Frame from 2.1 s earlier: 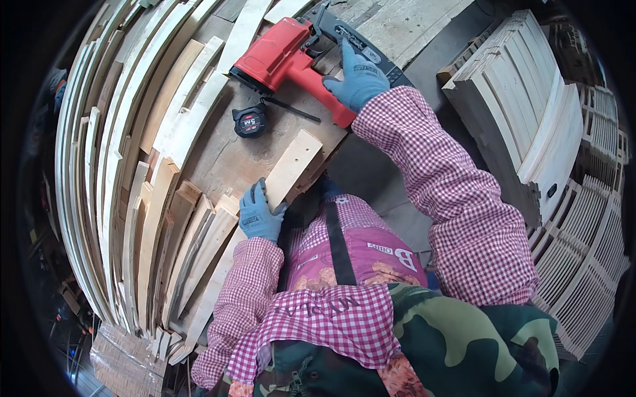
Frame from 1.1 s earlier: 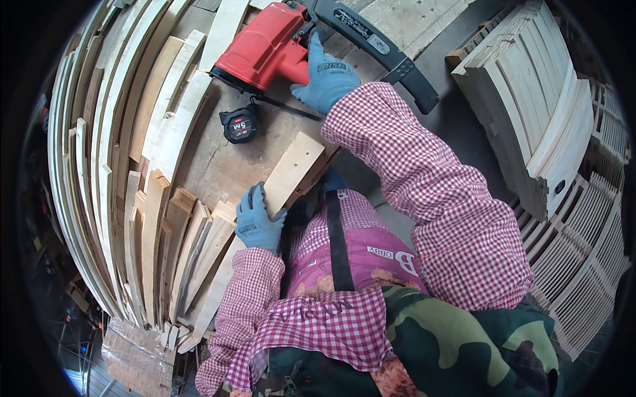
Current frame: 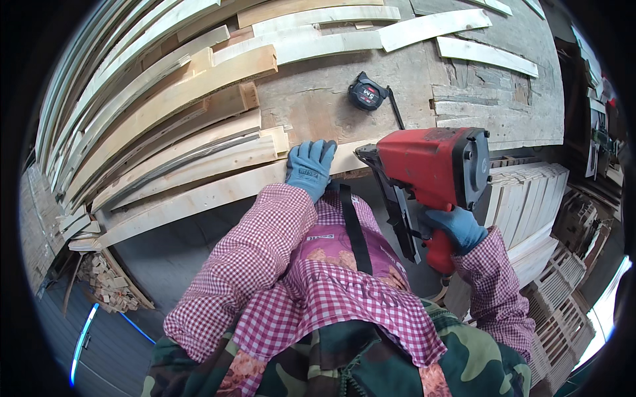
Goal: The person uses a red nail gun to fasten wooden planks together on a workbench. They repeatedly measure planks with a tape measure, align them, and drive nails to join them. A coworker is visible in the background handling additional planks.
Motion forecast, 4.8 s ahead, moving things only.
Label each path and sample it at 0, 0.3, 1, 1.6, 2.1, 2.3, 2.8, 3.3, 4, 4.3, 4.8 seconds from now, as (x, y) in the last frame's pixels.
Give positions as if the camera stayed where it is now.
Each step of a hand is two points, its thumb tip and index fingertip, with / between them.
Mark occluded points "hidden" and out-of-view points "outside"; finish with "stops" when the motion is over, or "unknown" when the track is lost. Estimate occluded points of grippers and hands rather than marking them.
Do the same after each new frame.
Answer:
red nail gun: (425, 184) (418, 185) (430, 238) (417, 268) (393, 243) (384, 233) (384, 205) (389, 205) (366, 219) (327, 201) (330, 208)
long nailed wooden plank: (243, 185) (246, 184) (239, 180) (250, 173) (243, 185) (258, 175) (267, 172) (266, 172) (280, 168) stops
left hand: (327, 177)/(331, 142) (327, 174)/(333, 141) (187, 217)/(163, 192) (204, 201)/(195, 178) (220, 206)/(213, 177) (248, 196)/(241, 165) (200, 209)/(188, 180) (200, 210)/(188, 180) (232, 200)/(219, 170) (202, 207)/(187, 179) (200, 205)/(190, 178)
right hand: (422, 215)/(420, 212) (414, 216)/(413, 204) (417, 261)/(416, 259) (398, 283)/(402, 276) (373, 274)/(379, 261) (366, 264)/(372, 251) (369, 227)/(373, 221) (376, 232)/(379, 229) (355, 252)/(355, 250) (322, 236)/(326, 214) (323, 240)/(332, 218)

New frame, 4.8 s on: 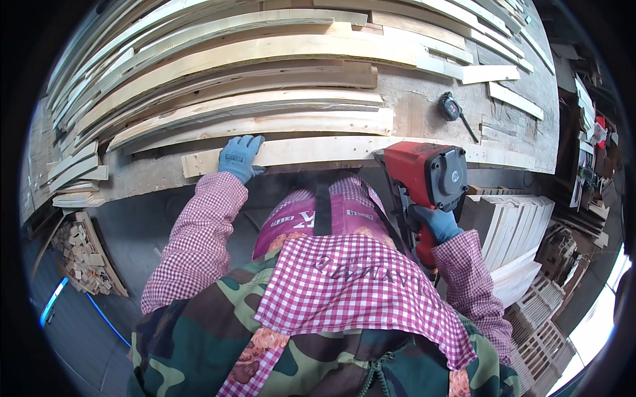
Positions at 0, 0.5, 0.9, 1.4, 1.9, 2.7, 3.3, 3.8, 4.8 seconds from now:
red nail gun: (419, 184) (416, 185) (343, 168) (339, 171) (352, 177) (474, 232) (532, 151) (516, 81) (514, 88)
long nailed wooden plank: (363, 149) (350, 150) (279, 156) (274, 156) (287, 154) (393, 147) (398, 141) (348, 141) (360, 150)
left hand: (261, 170)/(260, 137) (298, 167)/(294, 133) (254, 170)/(254, 142) (267, 171)/(265, 140) (276, 171)/(269, 140) (204, 175)/(192, 143) (267, 170)/(232, 149) (312, 183)/(281, 175) (306, 157)/(283, 153)
right hand: (412, 210)/(415, 195) (409, 216)/(407, 211) (352, 198)/(354, 174) (352, 202)/(352, 178) (361, 208)/(363, 182) (447, 244)/(455, 228) (517, 177)/(518, 158) (526, 98)/(517, 83) (432, 120)/(442, 89)

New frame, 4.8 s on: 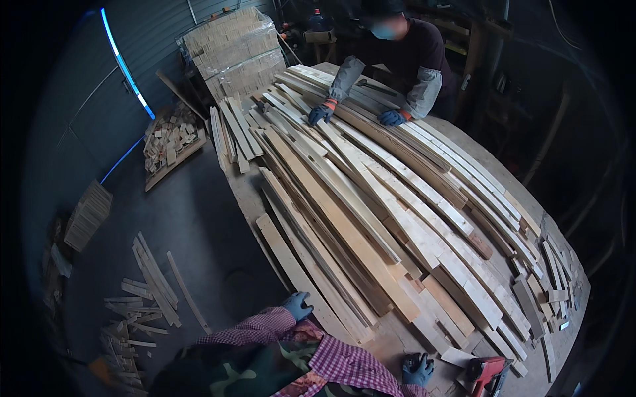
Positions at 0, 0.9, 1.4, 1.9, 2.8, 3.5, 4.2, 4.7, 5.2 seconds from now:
black tape measure: (412, 361) (380, 355) (302, 328) (303, 318) (310, 333) (311, 307) (249, 297) (248, 293) (257, 287)
long nailed wooden plank: (328, 320) (232, 287) (232, 287) (232, 287) (232, 287) (313, 335) (303, 299) (285, 269) (294, 276)
left hand: (312, 309)/(307, 294) (300, 269)/(311, 268) (311, 337)/(331, 317) (317, 339)/(330, 308) (313, 346)/(331, 323) (321, 310)/(328, 301) (257, 281)/(260, 284) (259, 278)/(261, 286) (266, 275)/(270, 281)
right hand: (401, 368)/(428, 355) (404, 350)/(395, 358) (328, 330)/(332, 320) (321, 330)/(326, 323) (333, 325)/(328, 327) (358, 339)/(385, 337) (362, 377)/(386, 366) (346, 355)/(369, 344) (363, 379)/(384, 364)

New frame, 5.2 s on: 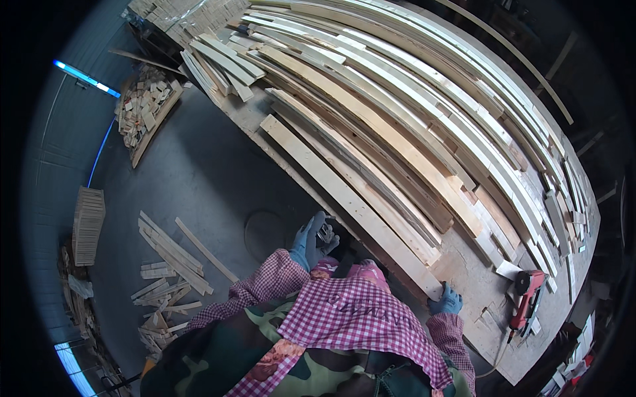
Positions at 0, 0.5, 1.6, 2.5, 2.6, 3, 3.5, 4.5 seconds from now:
black tape measure: (325, 234) (318, 231) (328, 177) (327, 150) (330, 154) (338, 160) (345, 156) (329, 196)
left hand: (321, 214)/(325, 219) (311, 217)/(317, 219) (314, 170)/(329, 169) (313, 146)/(327, 141) (319, 150)/(330, 147) (325, 153)/(334, 156) (333, 147)/(338, 151) (321, 181)/(326, 185)
right hand: (429, 302)/(445, 282) (417, 255)/(445, 237) (443, 257)/(458, 245) (442, 255)/(460, 237) (435, 252)/(452, 239) (428, 251)/(445, 242) (436, 246)/(450, 238) (435, 262)/(457, 253)

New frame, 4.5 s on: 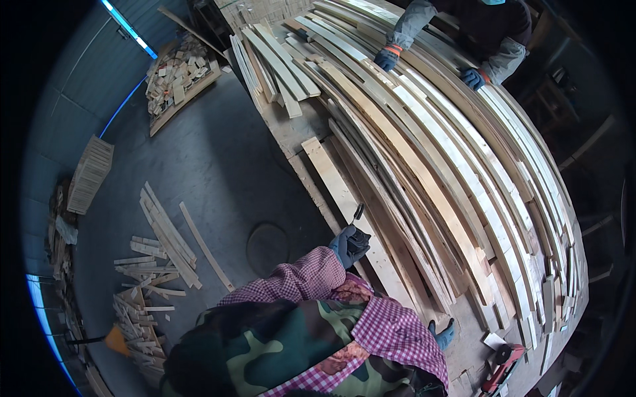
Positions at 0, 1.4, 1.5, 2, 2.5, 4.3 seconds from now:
black tape measure: (357, 243) (326, 246) (327, 241) (343, 237) (344, 238) (408, 345)
long nailed wooden plank: (386, 273) (416, 334) (414, 331) (417, 334) (415, 326) (449, 353)
left hand: (353, 228)/(356, 231) (329, 232)/(338, 237) (332, 229)/(340, 234) (350, 225)/(353, 226) (352, 225)/(354, 228) (421, 337)/(422, 334)
right hand: (432, 324)/(455, 320) (410, 333)/(417, 325) (407, 335)/(417, 325) (407, 339)/(425, 331) (404, 335)/(424, 323) (472, 381)/(486, 381)

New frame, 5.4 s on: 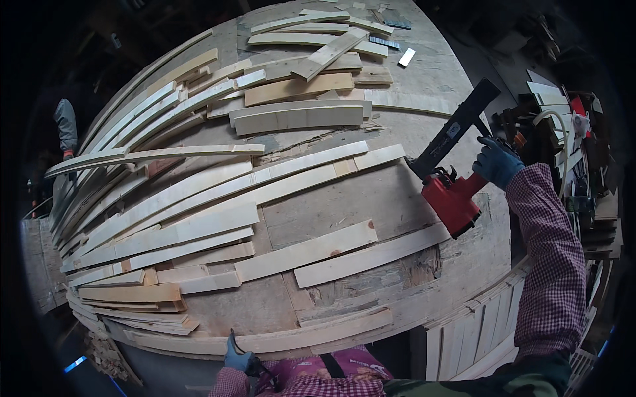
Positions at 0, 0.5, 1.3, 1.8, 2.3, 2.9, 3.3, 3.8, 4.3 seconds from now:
red nail gun: (455, 184) (438, 170) (443, 166) stops
black tape measure: (255, 367) (251, 364) (325, 338) (244, 369) (229, 396) (218, 382) (186, 364) (163, 334) (142, 301)
long nailed wooden plank: (273, 341) (274, 345) (340, 321) (288, 334) (266, 333) (265, 337) (260, 333) (248, 330) (267, 341)
left hand: (253, 354)/(231, 333) (250, 353)/(231, 336) (329, 341)/(331, 316) (232, 357)/(231, 349) (214, 388)/(220, 384) (214, 381)/(210, 371) (172, 358)/(181, 352) (151, 325)/(160, 323) (129, 292)/(137, 291)
right hand: (486, 161)/(487, 161) (457, 159)/(451, 149) (365, 320)/(358, 307) (388, 318)/(382, 298) (311, 360)/(308, 344) (287, 352)/(275, 330) (298, 343)/(291, 322) (298, 326)/(291, 310) (288, 344)/(287, 327)

